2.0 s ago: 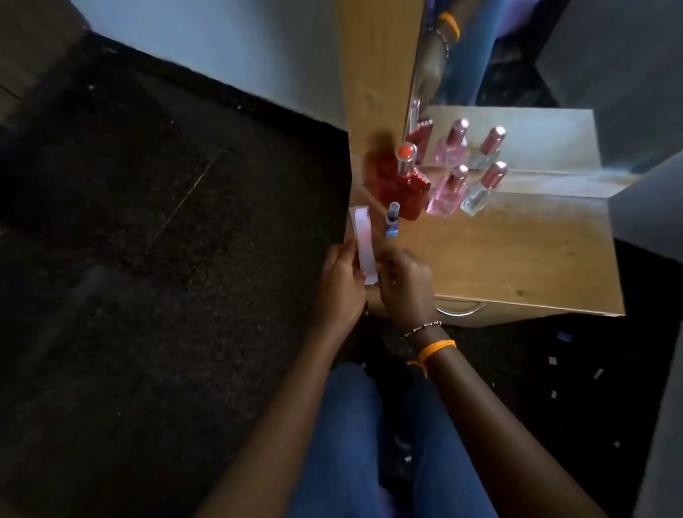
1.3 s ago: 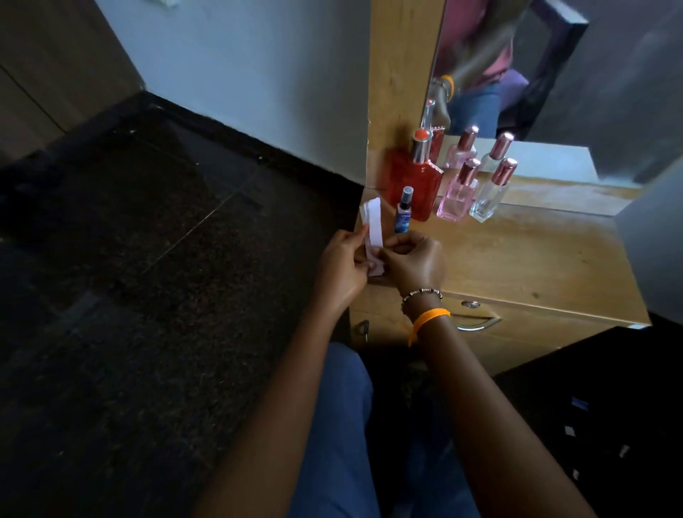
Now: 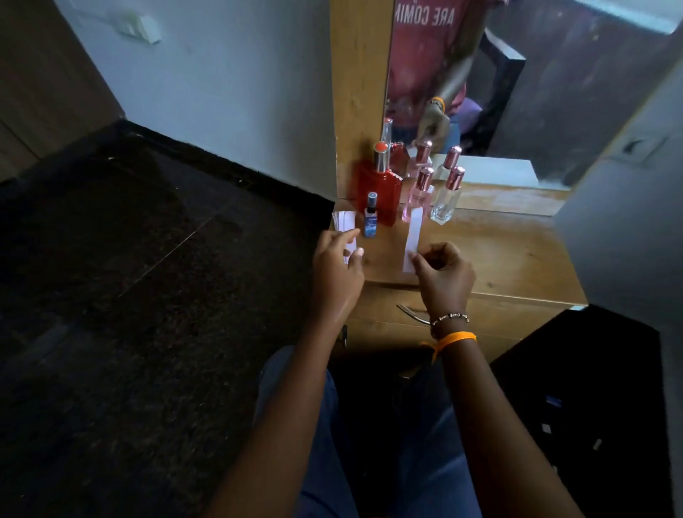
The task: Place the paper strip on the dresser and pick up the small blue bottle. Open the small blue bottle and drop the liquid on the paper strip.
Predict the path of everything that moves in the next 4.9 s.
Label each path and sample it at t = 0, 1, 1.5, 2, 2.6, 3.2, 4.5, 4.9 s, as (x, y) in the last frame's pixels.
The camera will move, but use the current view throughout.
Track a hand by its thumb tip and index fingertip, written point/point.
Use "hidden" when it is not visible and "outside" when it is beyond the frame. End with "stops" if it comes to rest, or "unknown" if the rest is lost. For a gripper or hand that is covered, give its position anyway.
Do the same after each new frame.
small blue spray bottle: (370, 220) (371, 226) (384, 234) (380, 232) (348, 255) (433, 247) (459, 258) (456, 256)
small clear cap: (371, 199) (376, 205) (395, 212) (385, 221) hidden hidden hidden hidden
white paper strip: (412, 240) (413, 251) (414, 256) (414, 256) (414, 256) (414, 256) (431, 267) (420, 277)
left hand: (358, 247)/(357, 226) (351, 232)/(360, 206) (398, 231)/(395, 211) (385, 223)/(402, 228) (353, 239)/(365, 230) (416, 233)/(418, 220) (424, 239)/(418, 232) (421, 248)/(425, 239)
right hand: (410, 253)/(418, 256) (373, 230)/(377, 219) (397, 202)/(402, 203) (384, 214)/(380, 219) (377, 246)/(377, 246) (420, 262)/(424, 237) (459, 245)/(444, 218) (440, 260)/(443, 220)

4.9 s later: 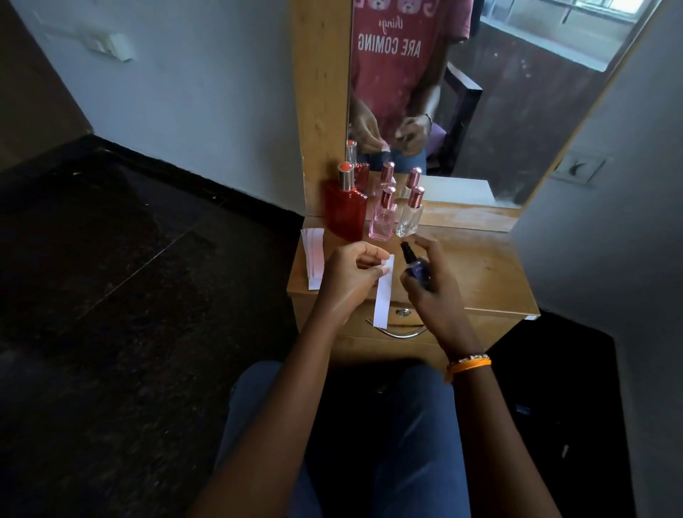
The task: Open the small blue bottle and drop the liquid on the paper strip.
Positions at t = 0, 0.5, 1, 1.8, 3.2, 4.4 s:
small blue spray bottle: (418, 270) (408, 276) (420, 271) (431, 257) (389, 278) (417, 234)
white paper strip: (383, 292) (391, 290) (389, 291) (408, 272) stops
left hand: (386, 263)/(389, 254) (389, 270)/(389, 252) (389, 271)/(387, 252) (349, 269)/(345, 241) (378, 249)/(379, 255) (393, 296)/(413, 269)
right hand: (403, 275)/(404, 237) (400, 275)/(394, 240) (405, 273)/(411, 242) (416, 262)/(431, 241) (378, 286)/(384, 240) (422, 242)/(416, 225)

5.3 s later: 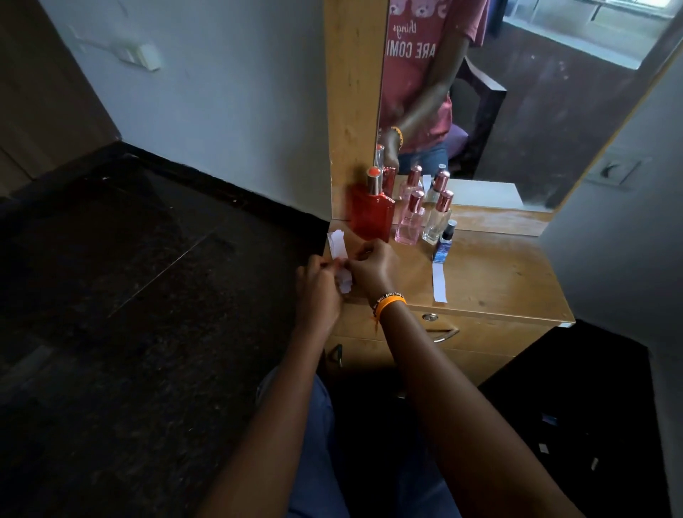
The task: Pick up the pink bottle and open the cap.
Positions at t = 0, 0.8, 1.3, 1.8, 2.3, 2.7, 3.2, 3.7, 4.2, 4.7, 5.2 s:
stack of paper strips: (340, 260) (339, 261) (339, 262) (340, 258) (366, 255) (376, 258) (377, 262) (378, 266) (378, 270) stops
left hand: (336, 275)/(339, 255) (335, 278)/(330, 243) (337, 278)/(338, 253) (332, 264)/(332, 243) (369, 263)/(372, 259) (371, 261)/(377, 256) (374, 265)/(378, 259) (375, 268)/(378, 262) (376, 271)/(380, 263) (376, 276)/(378, 268) (376, 278)/(378, 269)
right hand: (341, 260)/(354, 255) (339, 264)/(348, 263) (338, 263)/(350, 263) (351, 262)/(355, 259) (377, 266)/(372, 263) (378, 266)/(376, 263) (375, 279)/(374, 265) (377, 282)/(373, 271) (381, 284)/(376, 274) (382, 286)/(376, 279) (382, 286)/(376, 281)

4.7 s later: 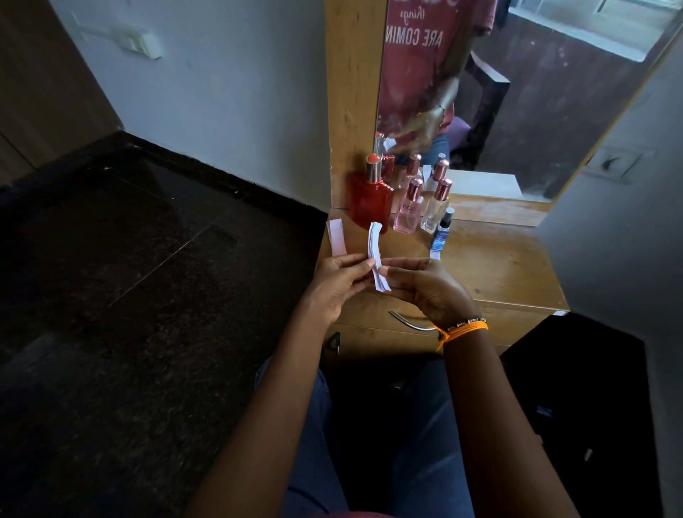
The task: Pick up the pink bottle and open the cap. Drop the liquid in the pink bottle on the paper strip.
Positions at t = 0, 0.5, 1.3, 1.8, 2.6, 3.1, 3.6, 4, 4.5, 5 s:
pink glass perfume bottle: (407, 213) (407, 213) (407, 213) (407, 213) (407, 210) (412, 212) (398, 252) (383, 265) (376, 264) (418, 272)
rose-gold bottle cap: (414, 189) (414, 189) (414, 189) (414, 189) (419, 187) (423, 186) (416, 224) (418, 206) (399, 227) (401, 228)
stack of paper strips: (376, 256) (376, 257) (338, 241) (341, 247) (340, 240) stops
left hand: (374, 262)/(376, 254) (373, 264)/(376, 255) (332, 246)/(327, 230) (336, 239)/(333, 224) (401, 274)/(397, 249) (402, 278)/(395, 258) (408, 248)/(410, 230) (391, 254)/(392, 240) (383, 258)/(380, 240) (403, 241)/(405, 231)
right hand: (379, 272)/(373, 266) (378, 272)/(373, 267) (382, 262)/(383, 264) (382, 263)/(387, 261) (422, 197)/(419, 174) (432, 198)/(427, 174) (411, 232)/(407, 220) (427, 206)/(412, 201) (411, 213)/(404, 191) (413, 277)/(419, 255)

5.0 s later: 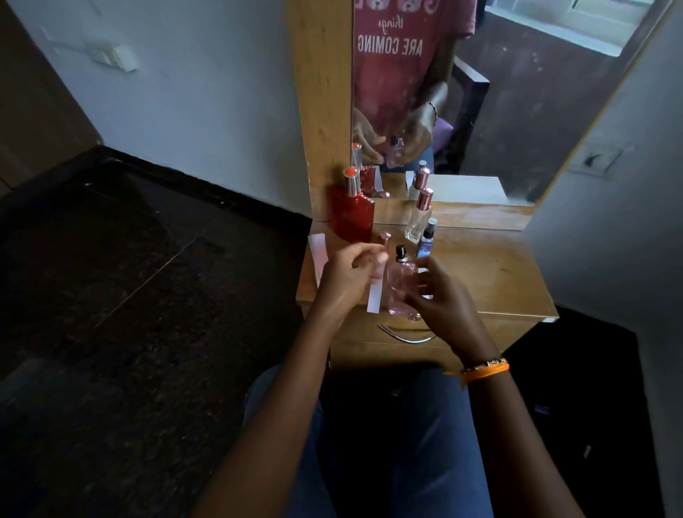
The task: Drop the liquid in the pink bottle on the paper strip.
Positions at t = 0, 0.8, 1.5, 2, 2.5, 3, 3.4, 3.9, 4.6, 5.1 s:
pink glass perfume bottle: (402, 287) (416, 295) (403, 296) (431, 290) (430, 291) (430, 288) (419, 294) (414, 292) (400, 297) (398, 295)
rose-gold bottle cap: (384, 239) (384, 239) (384, 239) (384, 239) (384, 239) (389, 238) (396, 259) (408, 269) (416, 266) (417, 267)
white paper strip: (376, 290) (380, 279) (379, 310) (377, 301) (392, 283) stops
left hand: (385, 256)/(387, 245) (382, 266)/(372, 260) (388, 287)/(381, 266) (380, 278)/(374, 265) (389, 266)/(380, 253) (384, 238)/(386, 228) (392, 249)/(395, 247) (383, 272)/(397, 267) (399, 305)/(405, 279) (396, 300)/(405, 275)
right hand: (398, 293)/(402, 269) (414, 275)/(402, 252) (385, 301)/(390, 264) (399, 285)/(430, 255) (399, 293)/(424, 258) (403, 295)/(422, 256) (398, 299)/(415, 253) (390, 297)/(405, 251) (409, 271)/(410, 249) (405, 287)/(405, 257)

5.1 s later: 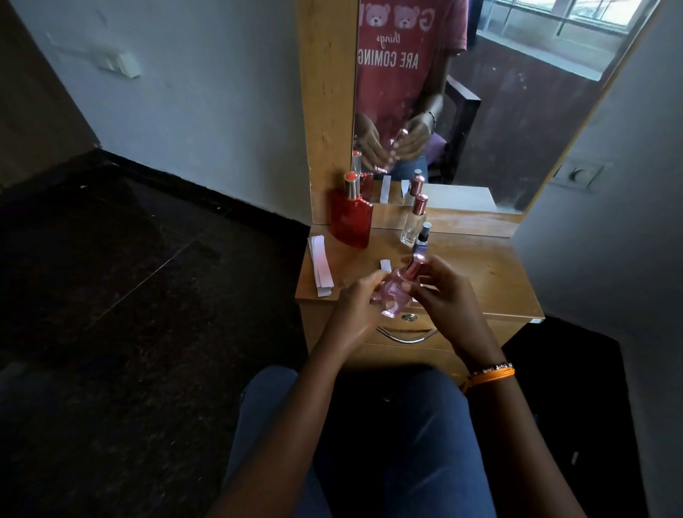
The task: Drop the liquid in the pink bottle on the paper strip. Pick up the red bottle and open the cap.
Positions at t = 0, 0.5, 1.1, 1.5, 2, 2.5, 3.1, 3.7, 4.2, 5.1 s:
pink glass perfume bottle: (395, 294) (425, 294) (395, 228) (391, 235) stops
rose-gold bottle cap: (413, 267) (448, 267) hidden hidden hidden (397, 217) stops
left hand: (393, 298)/(401, 275) (383, 298)/(386, 272) (390, 284)/(387, 270) (384, 290)/(387, 268) (382, 291)/(386, 268) (382, 289)/(386, 267) (316, 288)/(316, 264) (315, 285)/(319, 266) (319, 285)/(319, 265) (322, 287)/(316, 264)
right hand: (402, 285)/(402, 257) (424, 285)/(433, 262) (402, 226)/(400, 190) (401, 230)/(393, 198) (399, 232)/(394, 199) (405, 224)/(396, 199) (328, 270)/(335, 268) (323, 273)/(333, 280) (328, 269)/(330, 273) (345, 266)/(348, 273)

